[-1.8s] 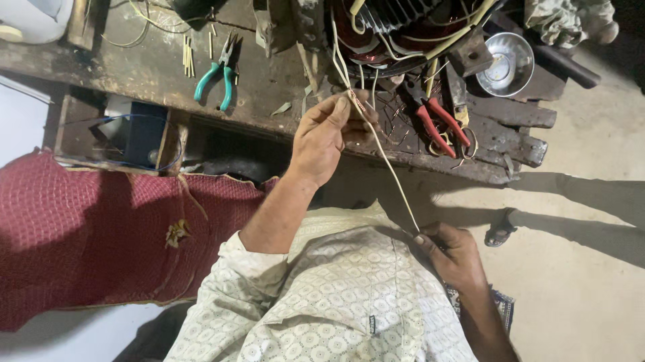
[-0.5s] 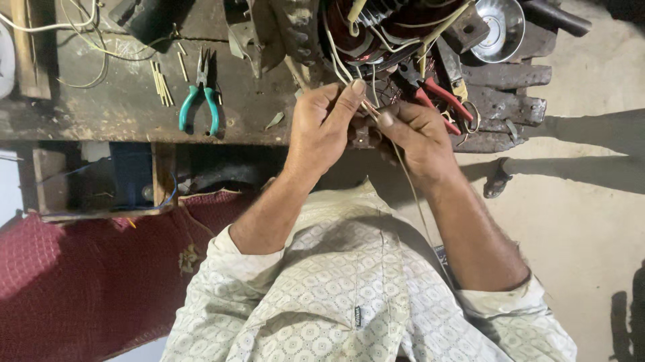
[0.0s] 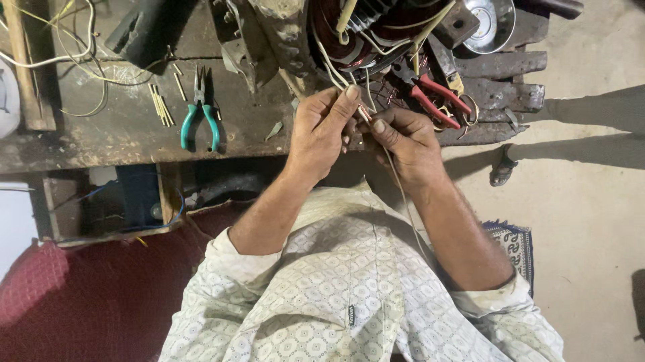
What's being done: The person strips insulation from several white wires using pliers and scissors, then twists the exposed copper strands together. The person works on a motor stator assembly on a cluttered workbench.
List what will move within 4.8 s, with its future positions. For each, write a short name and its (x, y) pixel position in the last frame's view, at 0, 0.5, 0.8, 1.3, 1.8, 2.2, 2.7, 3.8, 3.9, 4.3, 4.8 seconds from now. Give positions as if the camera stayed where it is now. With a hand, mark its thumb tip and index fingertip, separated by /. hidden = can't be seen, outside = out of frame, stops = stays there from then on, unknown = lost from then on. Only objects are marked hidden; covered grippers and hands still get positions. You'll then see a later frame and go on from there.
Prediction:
red-handled pliers: (425, 88) (425, 88) (417, 88) (432, 154) (409, 158) (407, 167) (421, 158) (439, 103) stops
white wire with cream sleeve: (396, 176) (401, 167) (400, 170) (396, 164) (392, 168) (389, 165) (402, 155) (414, 165) stops
thin white wire: hidden hidden hidden hidden hidden hidden hidden hidden hidden outside (535, 151)
left hand: (351, 89)/(358, 116) (349, 109)/(359, 109) (349, 109)/(360, 109) (354, 110)/(360, 112) (353, 112)/(358, 113) (354, 111)/(358, 110) (353, 107)/(359, 108) (363, 168)/(363, 164) (386, 170)/(385, 166) (431, 196)/(426, 188) (477, 178)/(475, 162)
right hand: (376, 124)/(369, 130) (429, 107)/(439, 104) (415, 110)/(430, 99) (422, 174)/(430, 154) (410, 185)/(421, 160) (408, 192)/(418, 179) (427, 185)/(432, 173) (504, 103)/(513, 90) (497, 92)/(504, 73) (488, 44)/(483, 44) (548, 157)/(542, 151)

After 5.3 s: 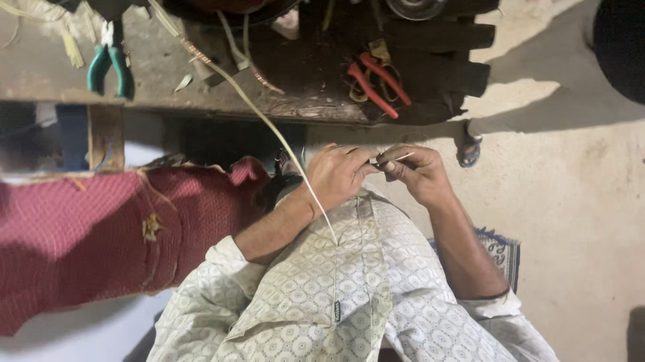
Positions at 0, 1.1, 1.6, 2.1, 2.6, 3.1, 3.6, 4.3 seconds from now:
brass-handled scissors: (379, 50) (379, 50) (376, 44) (382, 37) (406, 116) (322, 179) (308, 175) (305, 165)
thin white wire: (388, 161) (251, 161) (265, 160) (267, 130) (241, 137) (211, 141) (212, 151) (203, 133)
left hand: (376, 167)/(377, 151) (203, 113)/(209, 100) (257, 121)/(257, 111) (270, 128)/(271, 120) (240, 141)/(240, 138) (205, 151)/(200, 144) (204, 160)/(203, 148) (207, 157)/(200, 147)

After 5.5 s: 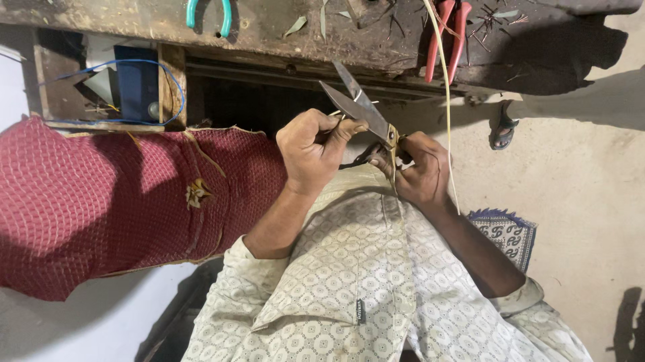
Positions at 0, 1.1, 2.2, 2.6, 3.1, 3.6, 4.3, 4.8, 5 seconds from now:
brass-handled scissors: (389, 135) (399, 147) (474, 109) (523, 26) (489, 9) stops
white wire with cream sleeve: (447, 101) (447, 101) (447, 101) (447, 101) outside (318, 96) (293, 88) stops
thin white wire: (338, 113) (359, 100) (353, 120) (346, 114) (350, 128) (321, 37) (354, 141) (340, 144) (331, 127)
left hand: (361, 121)/(335, 132) (369, 129)/(337, 132) (340, 120)/(336, 118) (332, 80)/(337, 79) (317, 51)/(321, 67) (302, 46)/(314, 45) (324, 6)/(332, 25) outside (331, 4)/(345, 9)
right hand: (370, 164)/(390, 152) (382, 177)/(409, 168) (446, 132)/(464, 145) (505, 54)/(529, 29) outside (299, 103)/(300, 86) (346, 25)/(345, 2) (355, 33)/(350, 2) (354, 29)/outside

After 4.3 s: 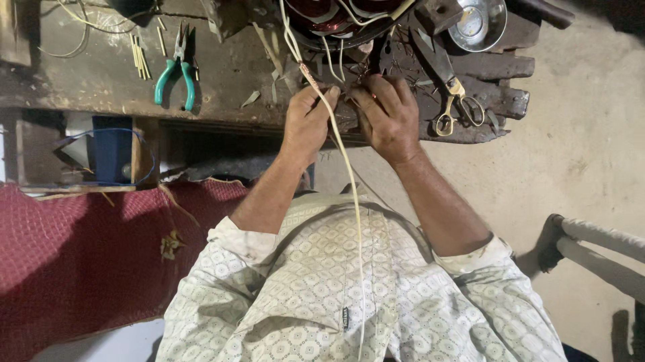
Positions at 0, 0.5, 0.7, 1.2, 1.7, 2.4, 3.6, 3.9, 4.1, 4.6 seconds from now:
thin white wire: (365, 183) (354, 186) (345, 173) (358, 166) (360, 159) (357, 163) (360, 158) stops
left hand: (337, 87)/(343, 98) (343, 81)/(352, 81) (341, 85)/(351, 87) (346, 81)/(354, 78) (346, 82)/(352, 77) (350, 82)/(357, 83) (353, 79)/(361, 79) (349, 83)/(362, 78) (357, 76)/(366, 79) (351, 78)/(361, 73)
right hand: (354, 99)/(354, 86) (362, 105)/(358, 86) (360, 102)/(358, 83) (361, 90)/(362, 91) (365, 88)/(371, 76) (385, 79)/(384, 72) (387, 73)/(395, 60) (378, 86)/(376, 77) (376, 85)/(374, 70) (378, 72)/(386, 68)

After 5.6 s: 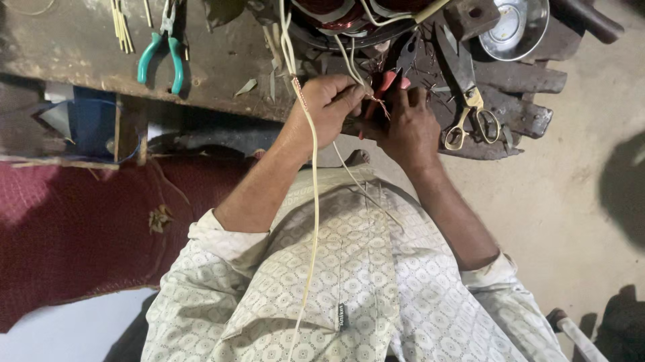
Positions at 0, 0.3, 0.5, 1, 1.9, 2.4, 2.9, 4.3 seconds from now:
red-handled pliers: (394, 80) (403, 78) (425, 102) (423, 125) (431, 116) (425, 141) (434, 118) (435, 125)
right hand: (361, 124)/(395, 90) (392, 102)/(402, 86) (421, 131)/(419, 113) (432, 159)/(433, 126) (440, 146)/(437, 113) (447, 164)/(437, 180) (436, 139)/(443, 116) (445, 145)/(451, 127)

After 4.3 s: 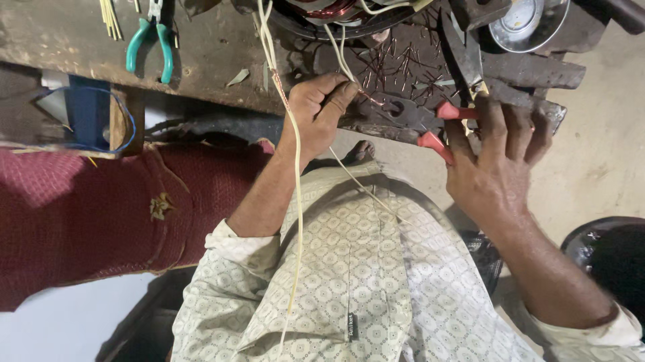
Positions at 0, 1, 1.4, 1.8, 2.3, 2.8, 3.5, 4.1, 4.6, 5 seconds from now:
red-handled pliers: (433, 126) (423, 138) (421, 127) (419, 128) (417, 138) (429, 111) (432, 99) (424, 108) (429, 112) (427, 118)
right hand: (447, 145)/(454, 126) (434, 166)/(433, 159) (433, 143)/(438, 126) (435, 136)/(434, 131) (417, 175)/(432, 153) (442, 127)/(440, 113) (445, 115)/(460, 103) (443, 133)/(453, 115) (452, 137)/(456, 117) (440, 145)/(448, 122)

